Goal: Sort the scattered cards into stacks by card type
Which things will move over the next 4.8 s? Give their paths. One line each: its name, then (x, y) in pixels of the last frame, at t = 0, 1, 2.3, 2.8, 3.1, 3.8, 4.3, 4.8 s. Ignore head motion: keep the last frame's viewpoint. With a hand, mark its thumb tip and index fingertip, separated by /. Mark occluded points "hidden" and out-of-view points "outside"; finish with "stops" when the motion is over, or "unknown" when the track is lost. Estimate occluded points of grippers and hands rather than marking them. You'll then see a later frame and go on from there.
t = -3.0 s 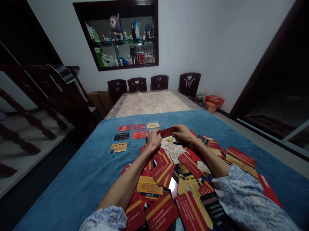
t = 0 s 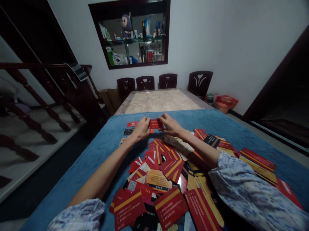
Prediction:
bright red card with white text: (154, 124) (145, 130) (148, 132) stops
cream card: (178, 142) (178, 142) (178, 142) (178, 142) (178, 142) (175, 141) (174, 140) (174, 137)
left hand: (149, 129)/(152, 122) (142, 135)/(142, 134) (142, 136)/(146, 133) (161, 139)/(165, 136) (169, 143)/(173, 145) (167, 144)/(170, 146) (162, 142)/(167, 143) (162, 139)/(168, 138)
right hand: (160, 130)/(157, 122) (153, 133)/(152, 132) (160, 131)/(156, 129) (179, 135)/(175, 135) (181, 140)/(178, 141) (175, 146)/(178, 144) (178, 142)/(175, 142) (184, 138)/(176, 137)

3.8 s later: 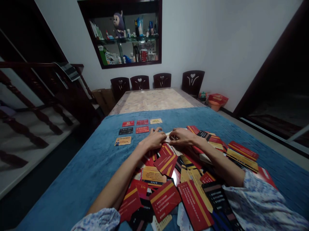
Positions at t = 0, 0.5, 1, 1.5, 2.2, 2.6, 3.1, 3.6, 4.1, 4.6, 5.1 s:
cream card: (168, 137) (167, 137) (167, 134) (167, 132) (165, 133) (165, 131) (165, 128) (158, 122) (155, 119) stops
left hand: (162, 141)/(165, 143) (157, 140)/(162, 141) (157, 137)/(163, 136) (157, 136)/(163, 131) (161, 132)/(163, 131) (161, 136)/(163, 129) (161, 133)/(162, 127) (155, 128)/(155, 123) (152, 124)/(152, 123) stops
right hand: (169, 143)/(172, 141) (172, 139)/(169, 140) (178, 135)/(170, 134) (175, 133)/(167, 127) (174, 137)/(167, 129) (174, 134)/(169, 131) (173, 131)/(170, 129) (166, 125)/(164, 125) (161, 122)/(159, 121) stops

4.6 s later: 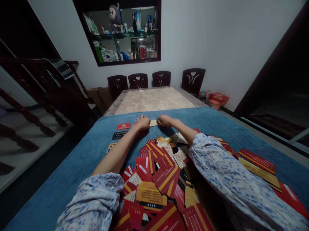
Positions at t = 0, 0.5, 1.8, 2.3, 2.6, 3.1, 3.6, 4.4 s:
red card with round emblem: hidden hidden hidden (145, 180) (145, 180) (145, 180) (150, 175) (148, 170)
left hand: (149, 127)/(149, 127) (148, 127)/(150, 127) (140, 145)/(147, 139) (137, 162)/(146, 162) (134, 167)/(146, 168) (148, 164)/(151, 158) (149, 164)/(154, 157) (149, 164)/(149, 163)
right hand: (159, 124)/(158, 124) (159, 124)/(157, 125) (159, 139)/(153, 139) (151, 154)/(147, 156) (153, 156)/(148, 158) (154, 154)/(150, 155) (155, 155)/(148, 154) (156, 162)/(156, 157)

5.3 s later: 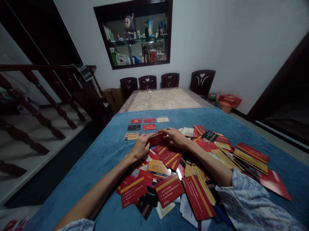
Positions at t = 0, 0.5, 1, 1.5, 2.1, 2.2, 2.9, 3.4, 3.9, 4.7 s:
red card with round emblem: (156, 139) (157, 138) (157, 137) (155, 135) (145, 129) (142, 127) (134, 119) stops
left hand: (147, 143)/(156, 135) (150, 144)/(155, 136) (149, 144)/(154, 135) (150, 144)/(153, 131) (143, 137)/(146, 127) (141, 135)/(143, 126) (133, 125)/(135, 120) stops
right hand: (164, 137)/(158, 133) (167, 141)/(158, 134) (166, 140)/(158, 133) (163, 141)/(158, 130) (154, 137)/(152, 127) (152, 134)/(149, 125) (143, 124)/(142, 120) (140, 123)/(141, 120) stops

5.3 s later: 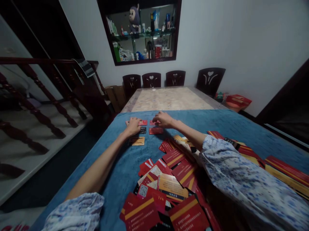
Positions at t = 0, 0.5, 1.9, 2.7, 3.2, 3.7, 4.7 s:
dark red card with text: hidden (171, 156) (173, 153) (171, 147) (171, 144) (171, 144) (171, 141)
left hand: (140, 127)/(142, 122) (153, 137)/(156, 132) (174, 164)/(171, 161) (165, 148)/(167, 152) (162, 148)/(170, 143) (162, 149)/(170, 141) (164, 151)/(167, 136)
right hand: (157, 124)/(153, 123) (170, 137)/(168, 138) (180, 160)/(174, 155) (180, 145)/(174, 147) (182, 147)/(172, 139) (181, 149)/(172, 139) (179, 147)/(172, 135)

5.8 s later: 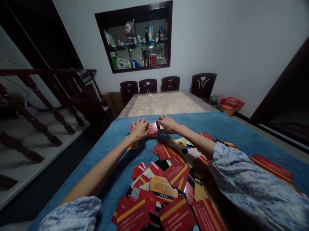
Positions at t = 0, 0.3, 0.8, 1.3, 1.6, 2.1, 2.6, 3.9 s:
left hand: (147, 132)/(150, 127) (147, 130)/(149, 127) (145, 129)/(147, 128) (146, 130)/(147, 129) (146, 130)/(147, 128) (145, 130)/(147, 128) (146, 130)/(148, 129) (190, 159)/(191, 161)
right hand: (159, 131)/(158, 127) (157, 129)/(157, 126) (155, 129)/(155, 127) (155, 130)/(155, 127) (156, 129)/(155, 127) (155, 129)/(156, 127) (163, 127)/(160, 125) (197, 152)/(194, 152)

